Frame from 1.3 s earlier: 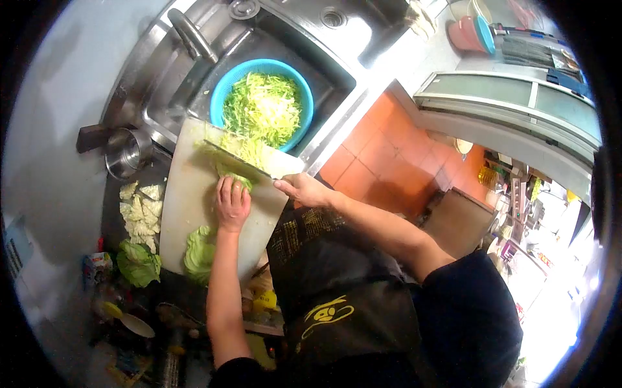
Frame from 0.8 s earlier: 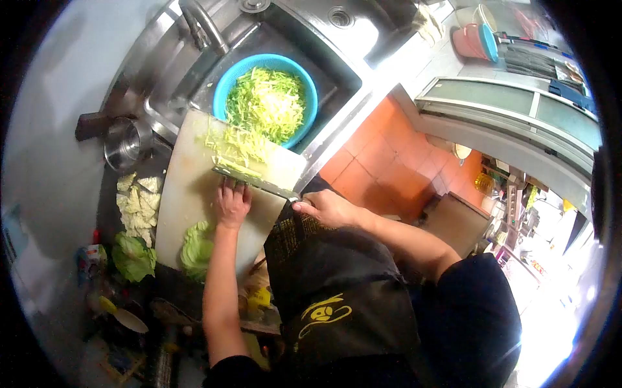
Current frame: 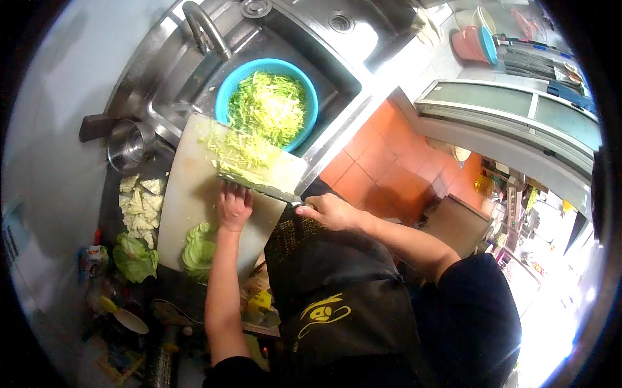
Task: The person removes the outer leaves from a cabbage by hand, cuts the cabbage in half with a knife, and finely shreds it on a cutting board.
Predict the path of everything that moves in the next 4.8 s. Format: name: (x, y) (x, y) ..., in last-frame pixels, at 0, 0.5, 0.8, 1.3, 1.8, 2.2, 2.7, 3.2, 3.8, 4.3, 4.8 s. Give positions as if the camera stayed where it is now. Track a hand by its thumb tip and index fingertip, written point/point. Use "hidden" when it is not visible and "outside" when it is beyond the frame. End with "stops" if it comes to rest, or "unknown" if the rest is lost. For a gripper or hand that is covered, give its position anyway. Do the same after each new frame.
steel cleaver: (259, 187) (246, 166) (260, 193) (239, 175) (255, 191) (239, 172) (249, 186) (252, 192) (252, 195) (240, 182) (248, 196)
small piece of green cabbage: (236, 184) (240, 178) (236, 191) (236, 184) (236, 190) (236, 183) (234, 190) (233, 192) (233, 196) (235, 190) (235, 197)
right hand: (299, 210)/(312, 213) (284, 190)/(295, 198) (300, 215)/(314, 219) (273, 197)/(286, 199) (294, 213)/(307, 215) (272, 194)/(283, 197) (283, 208)/(294, 208) (290, 215)/(306, 216) (290, 217)/(304, 218) (279, 205)/(292, 209) (284, 215)/(300, 216)

